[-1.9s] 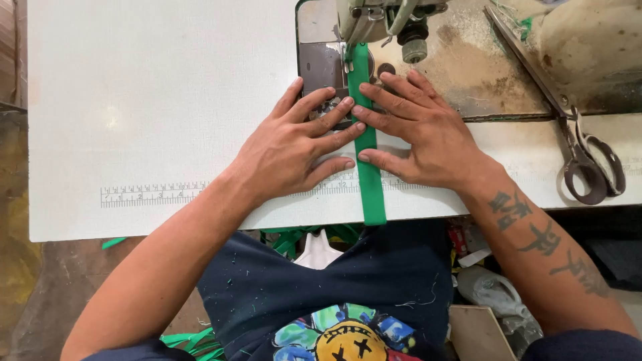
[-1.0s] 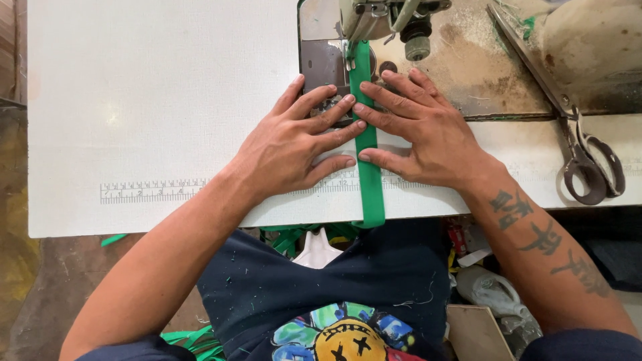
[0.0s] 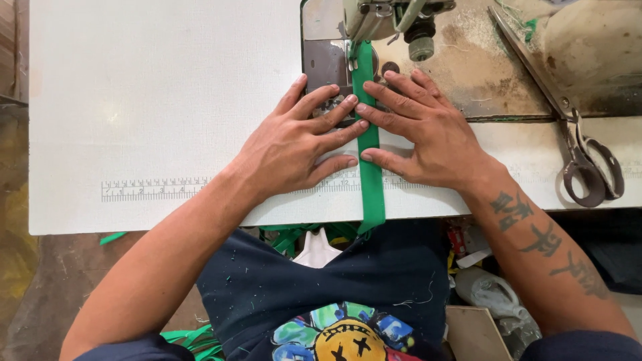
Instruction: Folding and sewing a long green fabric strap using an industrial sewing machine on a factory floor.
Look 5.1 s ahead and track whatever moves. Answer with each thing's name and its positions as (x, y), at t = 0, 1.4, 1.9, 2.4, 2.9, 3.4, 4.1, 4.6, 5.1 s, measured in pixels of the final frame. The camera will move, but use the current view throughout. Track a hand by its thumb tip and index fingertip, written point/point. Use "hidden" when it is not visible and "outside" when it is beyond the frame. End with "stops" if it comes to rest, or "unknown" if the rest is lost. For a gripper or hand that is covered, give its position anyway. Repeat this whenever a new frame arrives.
long green fabric strap: (368, 142) (366, 83) (362, 63) outside stops
long green fabric strap: hidden (374, 186) (375, 163) (374, 144) (366, 136) (362, 134) (364, 148) (369, 136) (368, 136)
left hand: (356, 164)/(367, 124) (320, 97)/(344, 94) outside unknown
right hand: (366, 155)/(355, 106) (363, 160)/(356, 120) (365, 120)/(360, 77) (370, 114)/(365, 64) (365, 126)/(359, 75) (364, 118)/(358, 71) (363, 135)/(352, 86) (365, 156)/(356, 103) (368, 140)/(356, 98)

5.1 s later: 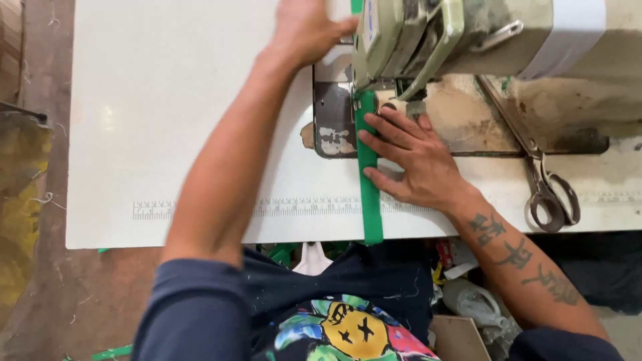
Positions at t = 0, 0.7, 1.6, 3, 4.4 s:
long green fabric strap: (356, 8) outside (18, 265) hidden hidden
long green fabric strap: (369, 168) (370, 166) (358, 135) (369, 165) (366, 164)
left hand: (349, 30)/(339, 12) (358, 45)/(350, 57) outside (361, 241)/(372, 200) (362, 230)/(370, 192)
right hand: (368, 169)/(359, 134) (369, 166)/(360, 126) (193, 176)/(145, 115) (364, 215)/(364, 175) (367, 206)/(361, 171)

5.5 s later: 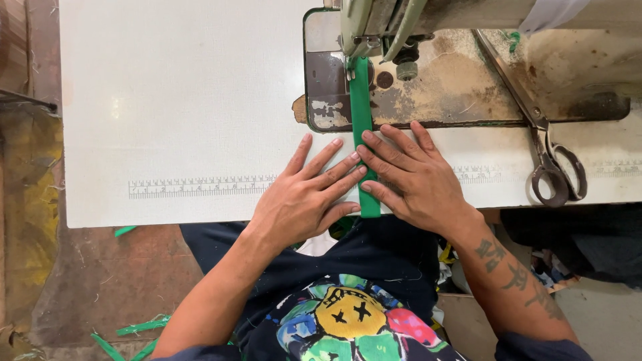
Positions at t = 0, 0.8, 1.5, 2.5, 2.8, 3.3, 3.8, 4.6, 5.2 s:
long green fabric strap: (363, 138) (364, 152) (365, 166) (366, 192) (373, 199) (367, 151) (366, 142) stops
left hand: (360, 208)/(368, 170) (361, 210)/(369, 169) (364, 207)/(368, 165) (317, 298)/(305, 289) (316, 296)/(310, 267) (357, 211)/(368, 174) (359, 205)/(368, 168) stops

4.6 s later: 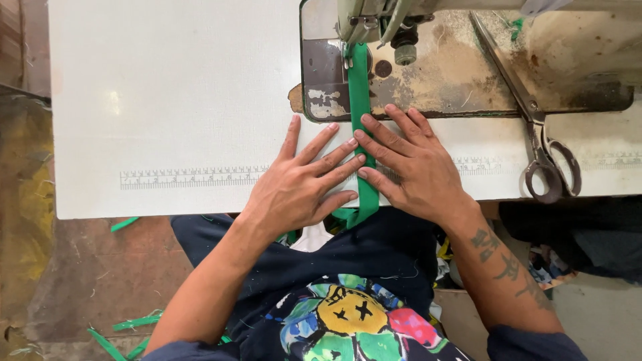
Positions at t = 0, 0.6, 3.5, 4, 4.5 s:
long green fabric strap: (362, 130) (362, 130) hidden outside hidden
long green fabric strap: hidden hidden (368, 132) (386, 159) (360, 145)
right hand: (363, 171)/(356, 131) (363, 171)/(356, 132) (373, 184)/(395, 167) (384, 250)/(402, 273) (353, 135)/(351, 101)

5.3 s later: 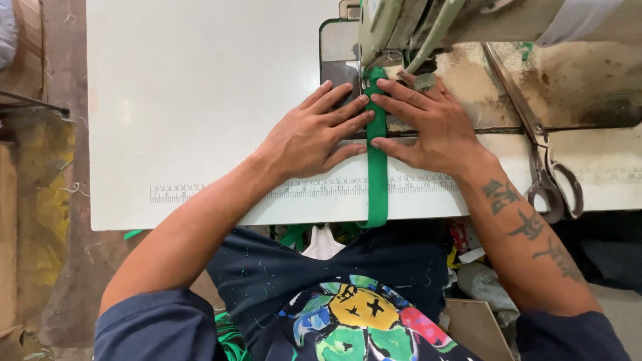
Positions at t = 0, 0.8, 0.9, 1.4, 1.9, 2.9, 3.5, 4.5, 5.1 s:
long green fabric strap: hidden hidden hidden outside (137, 238) hidden hidden hidden hidden
long green fabric strap: (377, 155) (380, 151) (380, 149) (379, 154) (377, 147) (377, 141) stops
right hand: (376, 141)/(373, 99) (375, 166)/(369, 125) (375, 165)/(369, 126) (376, 161)/(369, 121) (378, 161)/(368, 119) (374, 190)/(371, 151) (377, 184)/(370, 150) stops

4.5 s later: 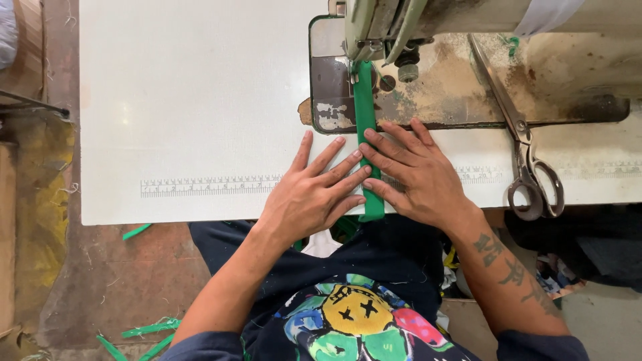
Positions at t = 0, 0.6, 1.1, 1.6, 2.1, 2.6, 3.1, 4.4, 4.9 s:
long green fabric strap: (367, 140) (368, 138) (367, 139) (368, 139) (368, 140) (366, 139) (367, 138) (364, 117) (362, 99)
long green fabric strap: hidden hidden hidden hidden hidden hidden hidden (371, 201) (369, 181)
left hand: (365, 201)/(372, 169) (364, 197)/(371, 166) (366, 198)/(371, 166) (365, 197)/(369, 165) (364, 196)/(369, 167) (364, 196)/(370, 166) (365, 196)/(371, 165) (358, 204)/(369, 180) (358, 18)/(359, 6)
right hand: (368, 181)/(360, 146) (369, 181)/(360, 145) (368, 180)/(361, 144) (369, 181)/(360, 145) (369, 180)/(358, 144) (369, 179)/(360, 144) (369, 178)/(360, 144) (365, 184)/(359, 150) (363, 158)/(360, 128)

